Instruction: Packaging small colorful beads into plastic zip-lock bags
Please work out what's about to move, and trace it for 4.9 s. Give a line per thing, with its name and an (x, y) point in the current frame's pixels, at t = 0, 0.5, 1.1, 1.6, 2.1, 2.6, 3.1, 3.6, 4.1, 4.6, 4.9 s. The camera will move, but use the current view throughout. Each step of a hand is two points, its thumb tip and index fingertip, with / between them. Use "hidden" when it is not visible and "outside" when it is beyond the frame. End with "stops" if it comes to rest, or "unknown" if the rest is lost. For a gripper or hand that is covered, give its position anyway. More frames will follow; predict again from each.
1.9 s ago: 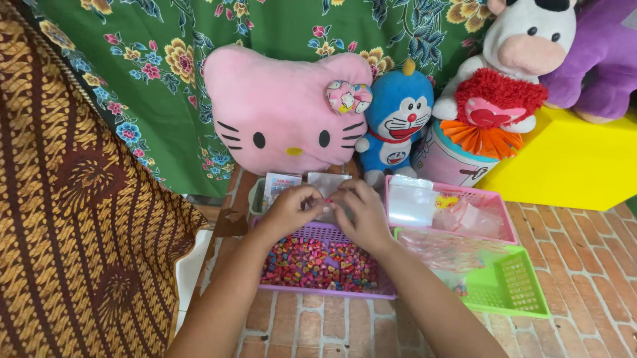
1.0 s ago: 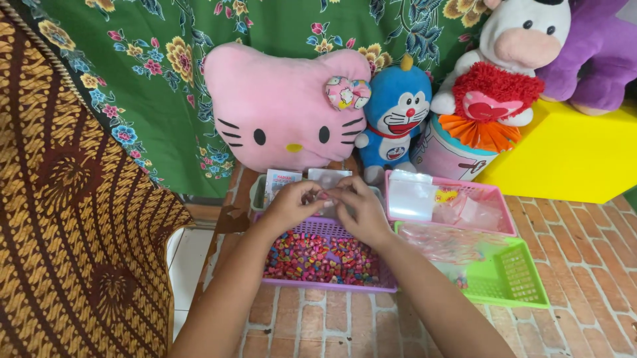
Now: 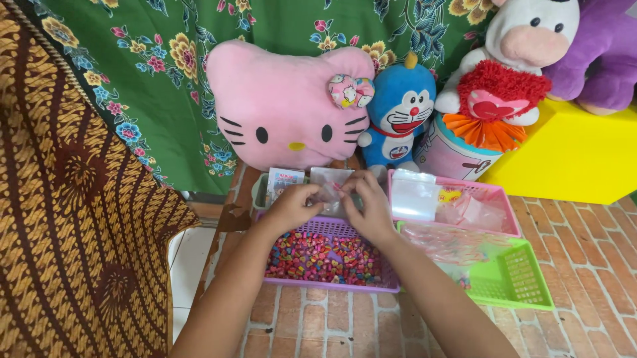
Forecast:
left hand: (327, 206)/(329, 201) (328, 212)/(330, 202) (328, 211)/(329, 201) (327, 211)/(325, 202) (329, 206)/(327, 190) (328, 207)/(329, 191) (327, 210)/(325, 193) (328, 215)/(325, 201) (331, 210)/(326, 197) (326, 204)/(322, 196) (327, 207)/(326, 187)
right hand: (341, 193)/(343, 191) (339, 195)/(341, 188) (343, 190)/(347, 187) (333, 195)/(341, 182) (332, 201)/(337, 199) (331, 203)/(336, 202) (331, 206)/(332, 202) (329, 210)/(337, 208) (329, 204)/(335, 205) (333, 204)/(336, 203) (333, 201)/(334, 198)

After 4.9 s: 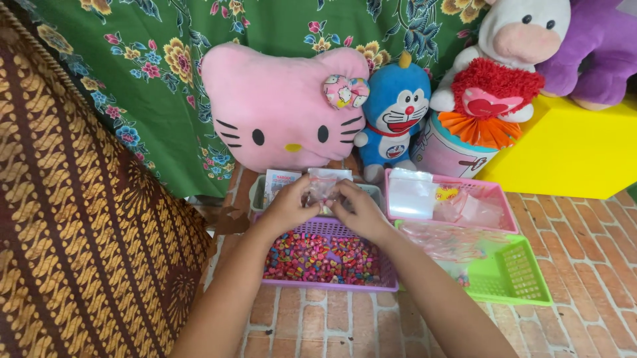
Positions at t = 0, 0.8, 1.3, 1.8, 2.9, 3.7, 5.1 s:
small clear zip-lock bag with beads: (323, 193) (324, 193) (326, 194) (329, 196) (414, 209) (469, 249) (469, 249)
left hand: (323, 209)/(321, 189) (325, 212)/(321, 189) (326, 210)/(320, 200) (323, 214)/(324, 193) (319, 213)/(321, 206) (318, 212)/(318, 211) (319, 214)/(319, 212)
right hand: (328, 203)/(330, 199) (328, 207)/(334, 204) (330, 203)/(336, 203) (338, 191)/(337, 189) (429, 207)/(421, 200) (517, 246)/(506, 241) (492, 235)/(489, 228)

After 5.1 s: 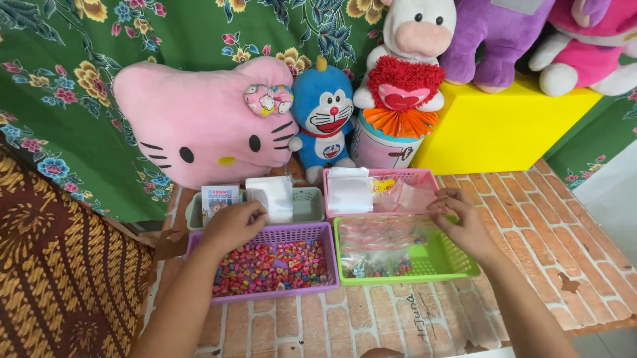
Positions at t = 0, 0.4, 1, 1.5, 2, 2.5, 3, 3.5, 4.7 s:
small clear zip-lock bag: hidden (404, 191) (382, 185) (268, 207) (266, 207) (270, 196) stops
left hand: (263, 221)/(265, 219) (263, 222)/(265, 219) (260, 224)/(264, 219) (263, 217)/(261, 201) (276, 219)/(264, 189) (281, 207)/(271, 174) (279, 200)/(274, 169) stops
right hand: (431, 216)/(429, 210) (401, 196)/(404, 184) (381, 183)/(383, 175) (278, 197)/(278, 198) (277, 198)/(269, 191) (279, 192)/(270, 184) (285, 189)/(278, 170) (280, 189)/(277, 187) (277, 191)/(274, 186)

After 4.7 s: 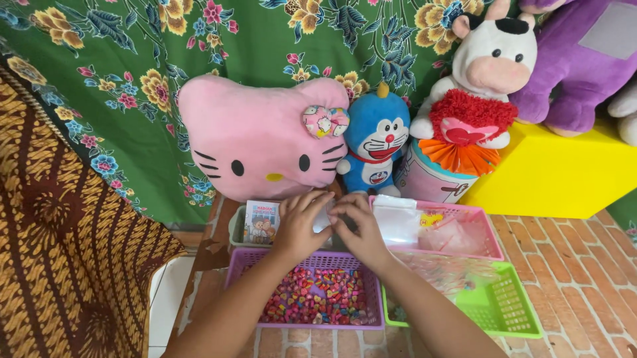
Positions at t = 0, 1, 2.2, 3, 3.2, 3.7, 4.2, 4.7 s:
small clear zip-lock bag: (323, 217) (321, 220) (299, 199) (303, 203) (305, 205) (306, 212) (312, 224) (298, 210)
small red bead: hidden hidden hidden hidden hidden (319, 229) (327, 216) (294, 222)
left hand: (329, 229)/(334, 194) (329, 230)/(333, 199) (314, 197)/(304, 178) (321, 201)/(309, 181) (318, 203)/(314, 185) (306, 202)/(319, 194) (326, 236)/(330, 213) (306, 198)/(308, 181)
right hand: (332, 218)/(329, 212) (332, 219)/(324, 206) (313, 262)/(309, 254) (301, 266)/(307, 265) (302, 267)/(310, 266) (326, 228)/(320, 224) (334, 217)/(330, 212) (335, 230)/(327, 229)

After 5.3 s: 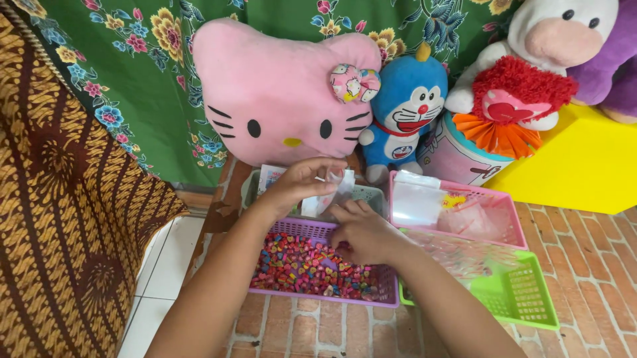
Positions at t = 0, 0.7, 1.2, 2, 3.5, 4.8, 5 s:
small clear zip-lock bag: (327, 187) (326, 189) (326, 188) (332, 203) (326, 185) (317, 174) (318, 174)
small red bead: (320, 206) (319, 207) hidden hidden (325, 199) (315, 189) (316, 189)
left hand: (337, 190)/(347, 163) (337, 192)/(345, 166) (337, 194)/(344, 166) (344, 218)/(355, 192) (334, 179)/(343, 156) (327, 162)/(326, 141) (329, 162)/(328, 142)
right hand: (340, 254)/(337, 250) (341, 258)/(338, 251) (334, 256)/(333, 250) (354, 196)/(346, 187) (345, 235)/(343, 227) (342, 267)/(343, 262) (352, 276)/(343, 277)

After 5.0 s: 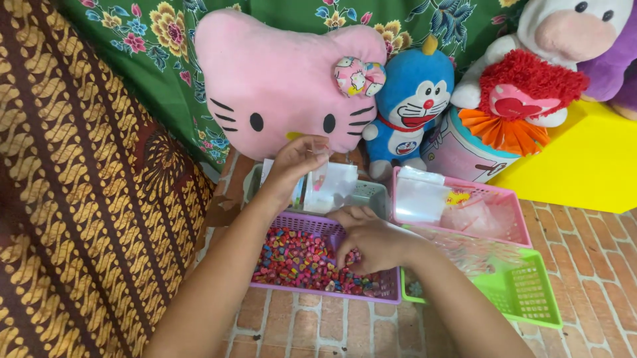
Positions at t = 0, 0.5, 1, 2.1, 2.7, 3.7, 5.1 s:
small clear zip-lock bag: (318, 169) (320, 172) (322, 172) (343, 199) (333, 179) (338, 185) (341, 188)
small red bead: (317, 184) (318, 186) (320, 188) (333, 213) (329, 195) (333, 199) (336, 202)
left hand: (329, 157)/(328, 137) (331, 159)/(332, 142) (331, 158)/(334, 141) (358, 195)/(367, 177) (345, 171)/(350, 150) (350, 177)/(357, 158) (357, 183)/(362, 164)
right hand: (351, 270)/(342, 272) (348, 278)/(346, 273) (337, 259)/(336, 257) (377, 192)/(368, 189) (363, 265)/(356, 267) (374, 281)/(370, 272) (351, 282)/(353, 273)

